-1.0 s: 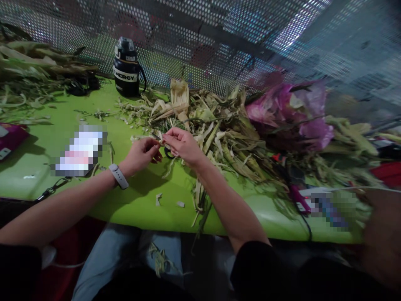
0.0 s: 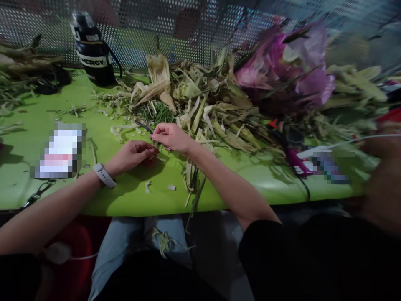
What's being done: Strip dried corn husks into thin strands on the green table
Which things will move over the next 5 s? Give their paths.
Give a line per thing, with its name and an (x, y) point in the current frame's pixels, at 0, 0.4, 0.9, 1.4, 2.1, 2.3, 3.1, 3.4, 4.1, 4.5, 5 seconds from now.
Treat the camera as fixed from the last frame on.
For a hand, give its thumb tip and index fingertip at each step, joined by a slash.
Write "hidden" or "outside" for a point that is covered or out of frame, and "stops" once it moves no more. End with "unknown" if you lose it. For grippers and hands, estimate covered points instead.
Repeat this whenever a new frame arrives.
small knotted corn husk strip: (156, 146) (157, 149) (162, 150) (159, 149) (158, 149) (159, 151) (157, 152) (156, 154) stops
right hand: (146, 139)/(155, 139) (149, 137)/(155, 138) (154, 134)/(157, 134) (152, 137)/(155, 137) (161, 147)/(162, 145) (162, 154)/(164, 153) (163, 152)/(156, 146) (160, 157)/(153, 149) (157, 160)/(153, 156) (157, 159)/(153, 157) (158, 158)/(154, 153)

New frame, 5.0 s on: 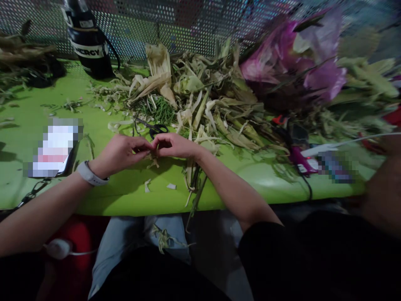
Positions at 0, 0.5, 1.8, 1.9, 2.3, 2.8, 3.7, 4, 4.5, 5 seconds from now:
small knotted corn husk strip: (154, 153) (155, 150) (156, 141) (156, 137) (155, 139) (154, 144) (154, 141) (155, 140) (155, 142) (153, 145)
left hand: (150, 154)/(153, 151) (151, 154)/(156, 152) (145, 143)/(149, 142) (146, 143)/(150, 141) (152, 141)/(152, 138) (150, 142)/(155, 131) (152, 141)/(149, 140) (148, 141)/(152, 126) (150, 140)/(151, 136) (153, 144)/(148, 143)
right hand: (158, 155)/(153, 151) (155, 152)/(151, 149) (163, 137)/(164, 136) (163, 134)/(165, 133) (159, 136)/(163, 136) (155, 141)/(158, 141) (158, 141)/(161, 143) (158, 141)/(161, 143) (159, 142)/(161, 144) (157, 145)/(159, 146)

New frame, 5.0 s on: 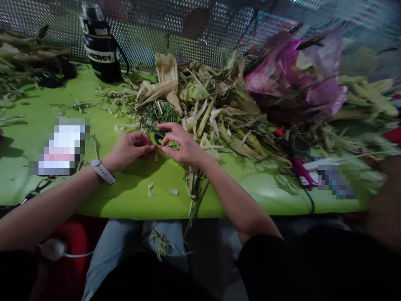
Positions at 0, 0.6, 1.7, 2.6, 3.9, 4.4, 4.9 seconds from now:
left hand: (158, 148)/(153, 147) (158, 153)/(158, 152) (159, 151)/(156, 146) (154, 148)/(152, 146) (152, 147)/(160, 140) (141, 141)/(152, 138) (149, 151)/(150, 152)
right hand: (162, 149)/(164, 150) (157, 154)/(159, 152) (159, 147)/(159, 148) (160, 152)/(159, 153) (159, 146)/(158, 146) (173, 142)/(174, 143) (167, 138)/(168, 140)

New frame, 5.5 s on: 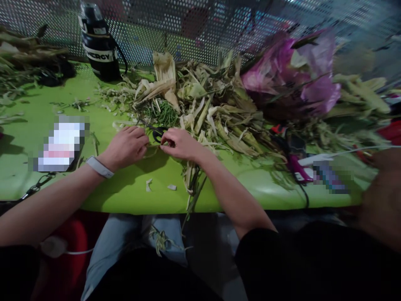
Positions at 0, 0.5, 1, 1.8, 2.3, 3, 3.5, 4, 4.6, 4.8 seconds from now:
small knotted corn husk strip: (152, 147) (146, 148) (146, 146) (152, 149) (155, 149) (159, 137) (158, 144) stops
left hand: (144, 145)/(144, 146) (139, 139)/(140, 144) (141, 136)/(146, 141) (146, 157)/(148, 159) (145, 152)/(142, 157) (156, 143)/(159, 139) (161, 149)/(158, 154) (160, 153)/(159, 154) (160, 146)/(159, 151) (160, 149)/(159, 152)
right hand: (162, 148)/(163, 146) (155, 149)/(158, 151) (150, 146)/(153, 150) (150, 146)/(157, 149) (156, 143)/(163, 148) (167, 129)/(175, 137) (155, 134)/(166, 144) (157, 133)/(164, 146) (154, 137)/(163, 144) (156, 132)/(162, 147)

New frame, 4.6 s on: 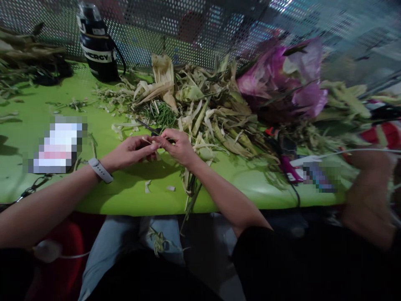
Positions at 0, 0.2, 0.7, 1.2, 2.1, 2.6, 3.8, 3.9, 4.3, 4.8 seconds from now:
small knotted corn husk strip: (155, 145) (155, 145) (130, 111) (138, 121) (128, 110) (127, 107) (135, 117) (134, 118) (135, 120) (140, 124)
black-handled scissors: (151, 130) (151, 130) (154, 132) (157, 135) (165, 131) (159, 127) (168, 119) (167, 118) (156, 133) (156, 132)
left hand: (160, 148)/(158, 153) (160, 151)/(159, 153) (129, 107)/(136, 116) (143, 125)/(143, 133) (127, 110)/(135, 124) (127, 111)/(135, 117) (139, 125)/(139, 121) (137, 125)/(135, 117) (136, 128)/(132, 120) (140, 133)/(137, 126)
right hand: (155, 139)/(162, 146) (156, 133)/(162, 149) (162, 137)/(164, 133) (167, 146)/(170, 141) (162, 144)/(170, 137) (165, 134)/(167, 143) (162, 124)/(170, 130) (161, 125)/(170, 130) (152, 141)/(161, 141) (151, 141)/(160, 142)

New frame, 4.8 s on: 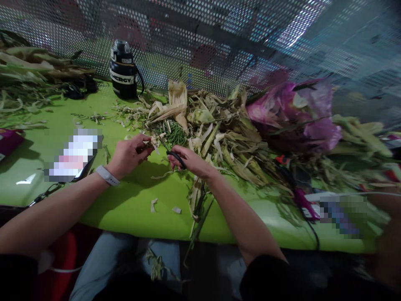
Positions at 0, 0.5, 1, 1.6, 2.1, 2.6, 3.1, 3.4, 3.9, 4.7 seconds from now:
small knotted corn husk strip: (154, 140) (154, 142) (155, 141) (153, 140) (145, 128) (144, 125) (146, 124) (150, 129) (152, 136) (150, 134)
black-handled scissors: (169, 151) (169, 152) (170, 151) (170, 151) (175, 142) (172, 145) (168, 148) (169, 145) stops
left hand: (153, 150)/(152, 142) (153, 149)/(152, 143) (153, 149)/(151, 142) (151, 146)/(151, 140) (143, 129)/(144, 133) (140, 128)/(138, 124) (143, 133)/(141, 125) (152, 141)/(148, 132) (149, 140)/(149, 132) (147, 139)/(147, 130)
right hand: (164, 159)/(172, 160) (163, 160)/(172, 160) (164, 157)/(173, 160) (162, 157)/(174, 159) (179, 143)/(175, 158) (176, 145)/(171, 163) (168, 148)/(169, 163) (168, 145)/(169, 160) (165, 149)/(175, 158) (164, 151)/(176, 157)

